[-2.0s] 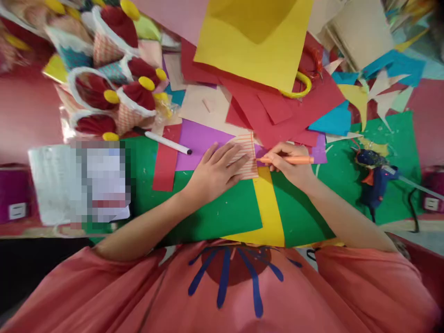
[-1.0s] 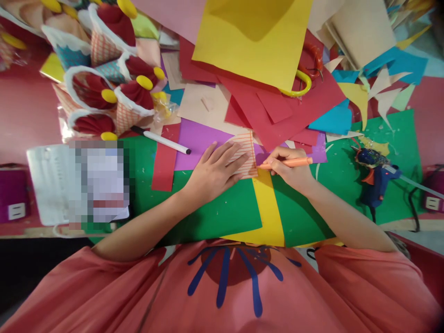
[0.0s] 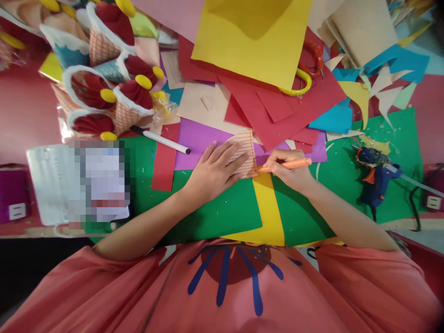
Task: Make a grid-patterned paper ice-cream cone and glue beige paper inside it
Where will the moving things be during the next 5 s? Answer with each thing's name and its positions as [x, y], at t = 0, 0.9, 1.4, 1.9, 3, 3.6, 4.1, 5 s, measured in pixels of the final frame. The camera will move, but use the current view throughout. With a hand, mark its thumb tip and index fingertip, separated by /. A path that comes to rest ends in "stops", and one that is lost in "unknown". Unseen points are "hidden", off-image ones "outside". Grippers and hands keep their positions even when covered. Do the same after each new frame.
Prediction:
orange marker: [286, 166] [294, 153] [292, 158] [286, 158] stops
beige paper piece with orange grid lines: [243, 156] [245, 167] [250, 181] [250, 181] [250, 180] [248, 173] [248, 173] [247, 169]
left hand: [241, 173]/[248, 157] [243, 181]/[251, 164] [244, 186]/[255, 172] [244, 185]/[254, 172] [244, 185]/[255, 170] [242, 178]/[252, 161] stops
right hand: [268, 163]/[270, 173] [279, 142]/[267, 145] [265, 151]/[267, 158] [260, 151]/[262, 158] [260, 155]/[263, 162] [262, 151]/[271, 159] [261, 153]/[271, 160] [258, 157]/[272, 165]

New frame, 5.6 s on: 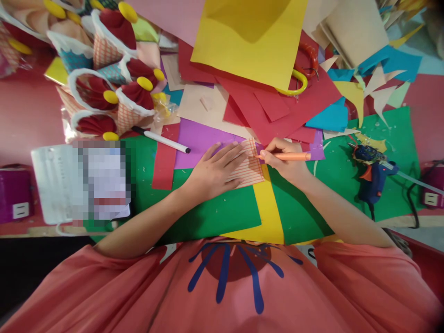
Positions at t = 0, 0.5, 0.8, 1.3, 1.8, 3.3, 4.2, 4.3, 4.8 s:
orange marker: [284, 156] [285, 157] [290, 158] [283, 159] [284, 159] [285, 162] [295, 153] [294, 152] [288, 155]
beige paper piece with orange grid lines: [246, 165] [246, 165] [246, 164] [244, 161] [244, 161] [244, 161] [253, 181] stops
left hand: [241, 178]/[247, 154] [241, 177]/[247, 154] [240, 176]/[245, 152] [240, 175]/[243, 151] [240, 174]/[243, 150] [241, 174]/[243, 150] [247, 197]/[257, 173] stops
right hand: [258, 151]/[269, 161] [258, 153]/[271, 162] [264, 152]/[270, 159] [258, 154]/[268, 162] [259, 157]/[271, 165] [260, 164]/[274, 171] [264, 146]/[272, 153] [262, 146]/[274, 157] [260, 148]/[274, 160]

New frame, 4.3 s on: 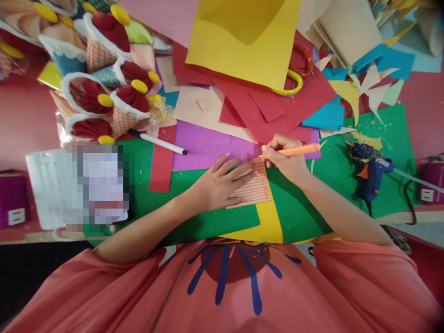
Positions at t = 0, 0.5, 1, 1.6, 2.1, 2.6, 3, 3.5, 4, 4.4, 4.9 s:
orange marker: [291, 152] [285, 155] [284, 155] [285, 153] [280, 152] [279, 152] [279, 152] [284, 151] [279, 153] stops
beige paper piece with orange grid lines: [252, 182] [252, 182] [251, 182] [251, 182] [248, 170] [247, 169] [247, 169] [245, 164] [245, 164] [245, 164] [241, 157]
left hand: [246, 199]/[255, 174] [245, 199]/[255, 174] [246, 200]/[255, 173] [246, 199]/[255, 174] [242, 185]/[247, 158] [241, 185]/[247, 159] [241, 185]/[247, 159] [237, 179]/[244, 155] [236, 180]/[243, 156] [237, 179]/[243, 156] [235, 174]/[242, 154]
right hand: [258, 146]/[271, 157] [256, 149]/[271, 160] [257, 150]/[271, 161] [256, 154]/[273, 162] [257, 148]/[259, 150] [261, 146]/[260, 152] [262, 146]/[261, 154] [265, 144]/[265, 154] [258, 149]/[261, 157] [260, 150]/[262, 158] [262, 147]/[261, 154]

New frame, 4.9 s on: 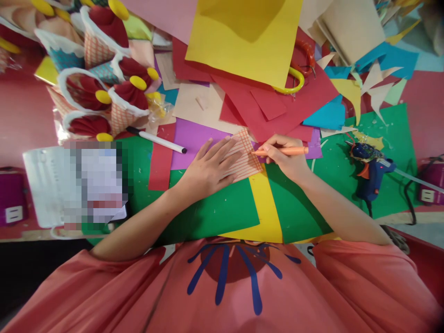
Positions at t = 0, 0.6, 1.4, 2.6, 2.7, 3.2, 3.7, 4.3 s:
beige paper piece with orange grid lines: [241, 156] [240, 157] [240, 157] [240, 157] [240, 157] [244, 161] [249, 175] [249, 174]
left hand: [235, 174]/[242, 153] [235, 173]/[244, 159] [235, 174]/[243, 159] [235, 173]/[244, 159] [235, 173]/[245, 160] [238, 180]/[246, 163] [242, 193]/[252, 176] [242, 193]/[253, 177]
right hand: [262, 146]/[261, 154] [262, 150]/[262, 160] [263, 153]/[264, 162] [263, 158]/[268, 168] [264, 159]/[270, 168] [269, 143]/[268, 153] [262, 144]/[261, 152] [261, 144]/[260, 153]

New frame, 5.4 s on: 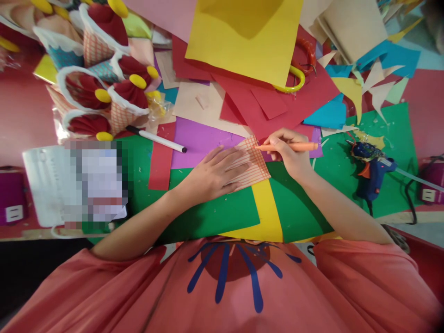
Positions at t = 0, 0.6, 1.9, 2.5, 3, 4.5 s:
beige paper piece with orange grid lines: [248, 164] [248, 164] [245, 157] [245, 157] [244, 158] [242, 152]
left hand: [239, 183]/[250, 166] [238, 182]/[249, 165] [235, 177]/[246, 161] [235, 177]/[247, 163] [235, 177]/[246, 163] [234, 173]/[251, 164]
right hand: [268, 137]/[265, 146] [259, 144]/[262, 154] [267, 140]/[263, 149] [264, 147]/[262, 158] stops

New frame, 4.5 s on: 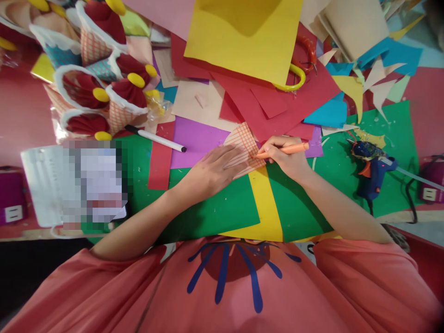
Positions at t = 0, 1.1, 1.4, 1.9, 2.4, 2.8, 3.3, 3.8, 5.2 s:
beige paper piece with orange grid lines: [241, 152] [241, 152] [241, 152] [250, 170] [252, 175] [252, 176] [252, 175] [252, 176] [249, 166]
left hand: [234, 173]/[250, 164] [233, 174]/[252, 168] [233, 173]/[251, 167] [240, 187]/[250, 173] [243, 193]/[250, 171] [241, 192]/[250, 171] [242, 192]/[250, 171] [241, 192]/[250, 172] [238, 180]/[247, 160]
right hand: [264, 146]/[264, 159] [264, 151]/[268, 165] [265, 153]/[269, 165] [270, 138]/[265, 153] [262, 145]/[259, 151] [260, 145]/[257, 152] [260, 146]/[258, 153] stops

